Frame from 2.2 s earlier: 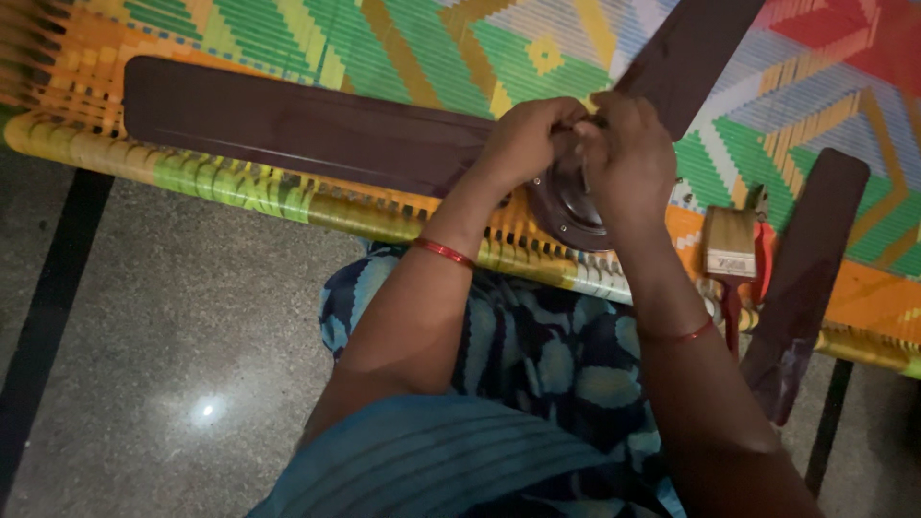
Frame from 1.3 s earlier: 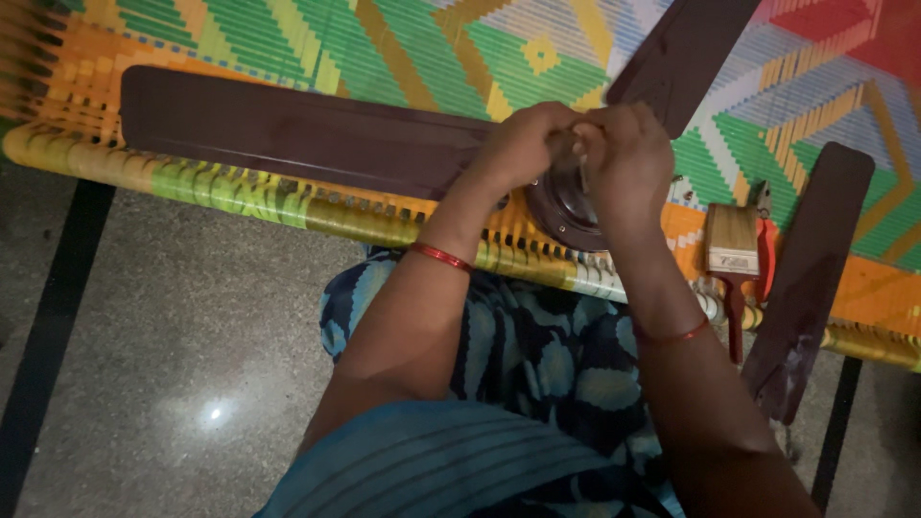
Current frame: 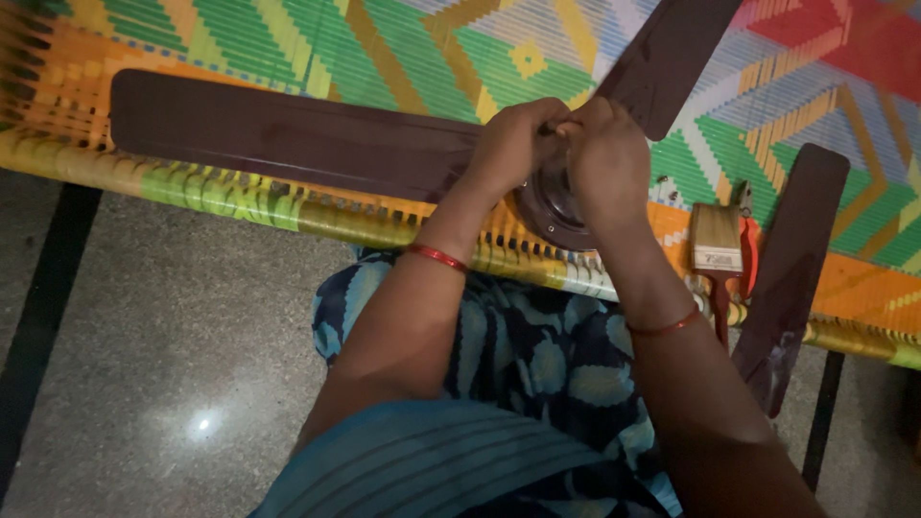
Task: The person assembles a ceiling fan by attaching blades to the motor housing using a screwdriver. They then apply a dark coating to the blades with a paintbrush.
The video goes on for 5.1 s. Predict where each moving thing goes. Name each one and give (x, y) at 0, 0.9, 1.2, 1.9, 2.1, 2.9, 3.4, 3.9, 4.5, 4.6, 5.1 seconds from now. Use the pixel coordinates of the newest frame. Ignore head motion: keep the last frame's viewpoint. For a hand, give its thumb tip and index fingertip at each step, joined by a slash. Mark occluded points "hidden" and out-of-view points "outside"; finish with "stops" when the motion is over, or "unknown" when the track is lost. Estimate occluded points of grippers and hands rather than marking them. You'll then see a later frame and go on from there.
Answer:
black-handled screwdriver: (554, 131) (523, 116) (512, 119) (510, 134) (507, 134) (509, 137) (515, 139) (517, 139) (522, 135) (522, 135) (532, 132)
left hand: (565, 137)/(565, 122) (542, 115)/(543, 90) (535, 109)/(533, 107) (526, 112)/(523, 107) (522, 110)/(518, 109) (522, 111)/(517, 110) (535, 118)/(533, 115) (536, 115)/(531, 116) (543, 122)/(540, 122) (544, 121)/(537, 122) (550, 127)/(543, 126)
right hand: (562, 126)/(576, 128) (624, 226)/(633, 215) (611, 228)/(629, 209) stops

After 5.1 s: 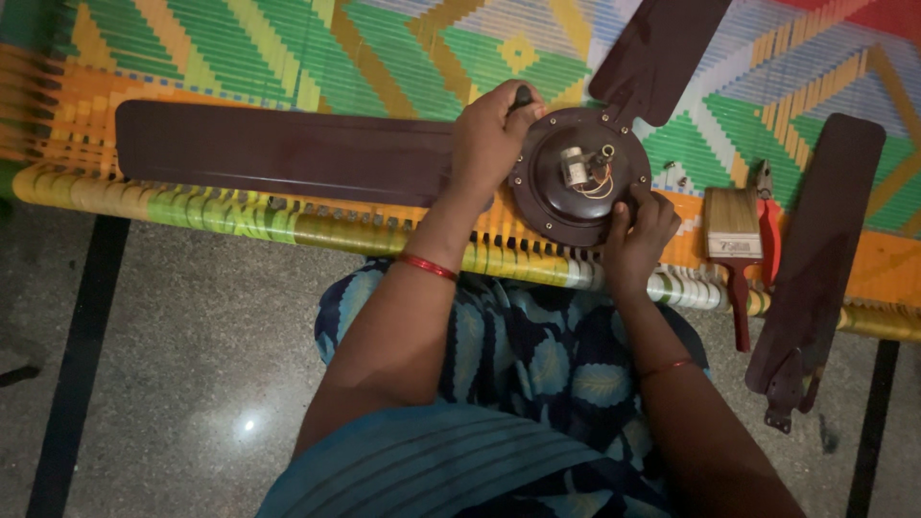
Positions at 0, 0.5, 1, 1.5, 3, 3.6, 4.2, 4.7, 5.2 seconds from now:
black-handled screwdriver: (522, 111) (530, 114) (494, 111) (500, 118) (506, 113) (510, 108) (501, 109) (522, 111) (498, 110)
left hand: (540, 104)/(534, 104) (545, 117)/(543, 116) (500, 78)/(488, 66) (511, 87)/(479, 107) (536, 103)/(503, 115) (531, 96)/(517, 82) (527, 97)/(505, 90) (542, 108)/(534, 103) (514, 94)/(495, 85)

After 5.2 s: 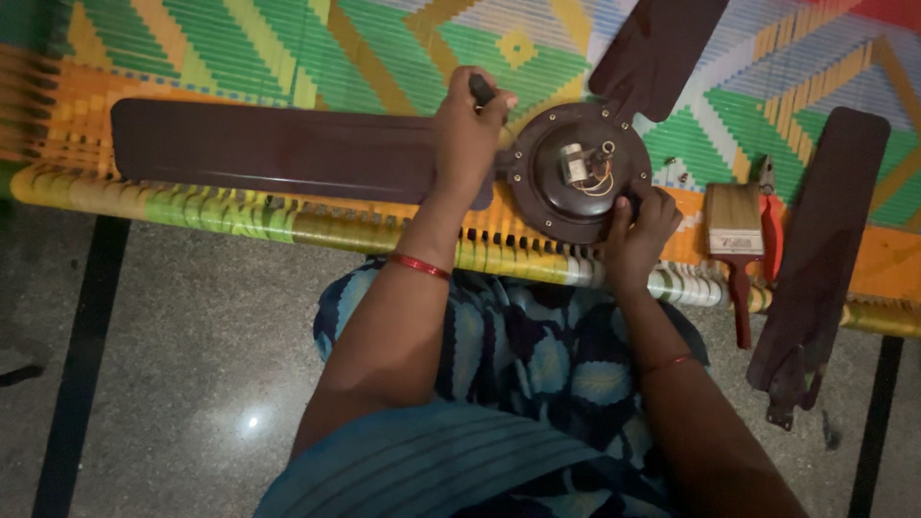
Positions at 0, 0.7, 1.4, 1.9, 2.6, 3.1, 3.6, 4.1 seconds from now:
black-handled screwdriver: (495, 111) (494, 106) (519, 132) (517, 138) (495, 110) (494, 108) (499, 109) (505, 101)
left hand: (511, 95)/(492, 86) (488, 74)/(484, 58) (521, 88)/(522, 92) (515, 89)/(520, 99) (500, 76)/(488, 72) (503, 83)/(488, 78) (513, 88)/(492, 87) (527, 90)/(517, 88)
right hand: (620, 199)/(634, 184) (621, 199)/(633, 182) (551, 179)/(533, 173) (535, 186)/(526, 196) (609, 206)/(608, 200) (616, 203)/(624, 192) stops

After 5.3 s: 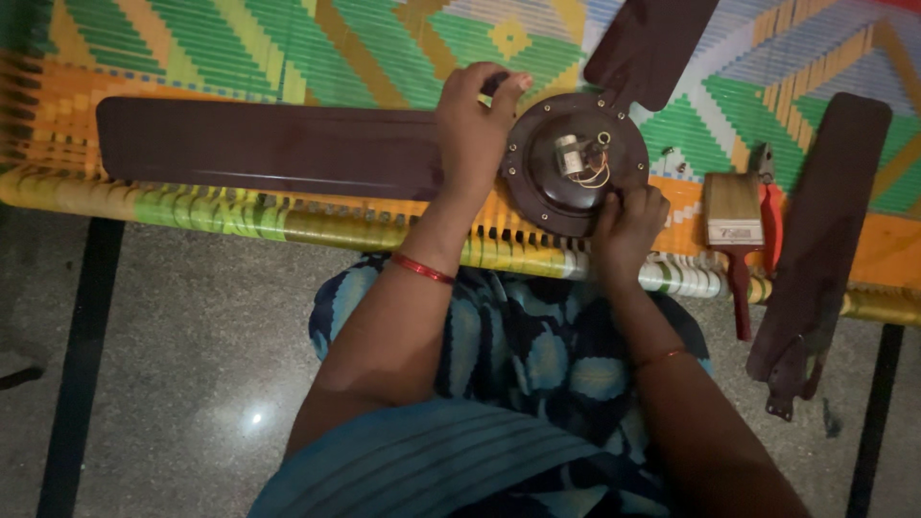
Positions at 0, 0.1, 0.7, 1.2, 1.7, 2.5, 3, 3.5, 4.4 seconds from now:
black-handled screwdriver: (498, 94) (497, 94) (504, 105) (488, 104) (487, 109) (505, 106) (491, 108) (491, 96) hidden
left hand: (527, 78)/(509, 78) (520, 78)/(497, 78) (513, 85)/(505, 77) (480, 75)/(475, 66) (468, 64)/(476, 67) (505, 103)/(505, 118) (482, 71)/(483, 72) (485, 68)/(475, 54) (526, 70)/(513, 117)

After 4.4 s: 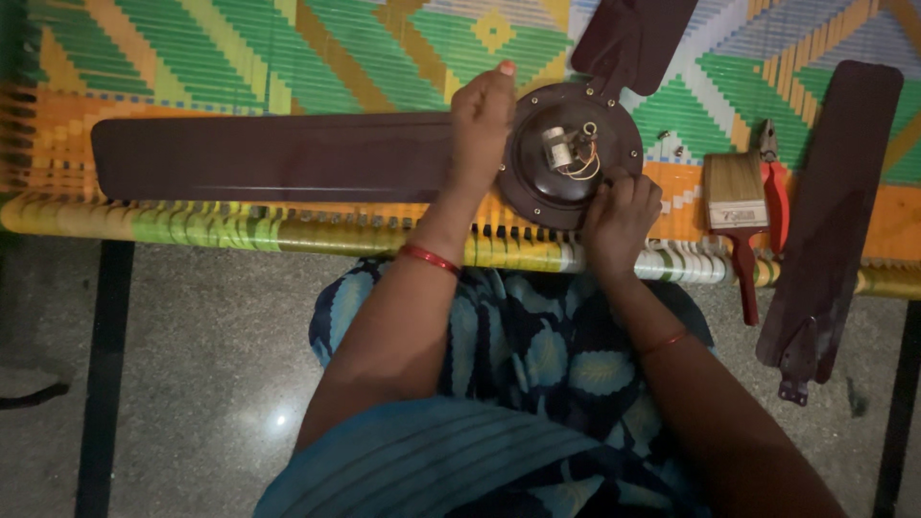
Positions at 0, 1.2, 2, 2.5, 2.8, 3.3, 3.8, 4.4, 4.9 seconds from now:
black-handled screwdriver: hidden (440, 216) (596, 305) (622, 271) (646, 271) (637, 202) (645, 182) (656, 177) (666, 242)
brown ceiling fan motor with two blades: (567, 155) (567, 155) (567, 155) (567, 155) (567, 155) (567, 155) (573, 143) (588, 165) (594, 236)
left hand: (507, 68)/(497, 117) (354, 154)/(402, 174) (486, 268)/(505, 255) (463, 260)/(477, 250) (436, 234)/(444, 219) (424, 201)/(425, 195) (407, 154)/(410, 158) (395, 156)/(415, 168) (366, 203)/(382, 194)
right hand: (600, 190)/(609, 178) (603, 241)/(603, 215) (592, 325)/(594, 306) (601, 289)/(609, 268) (630, 262)/(628, 255) (622, 193)/(622, 182) (633, 168)/(631, 183) (632, 167)/(642, 174) (643, 237)/(646, 234)

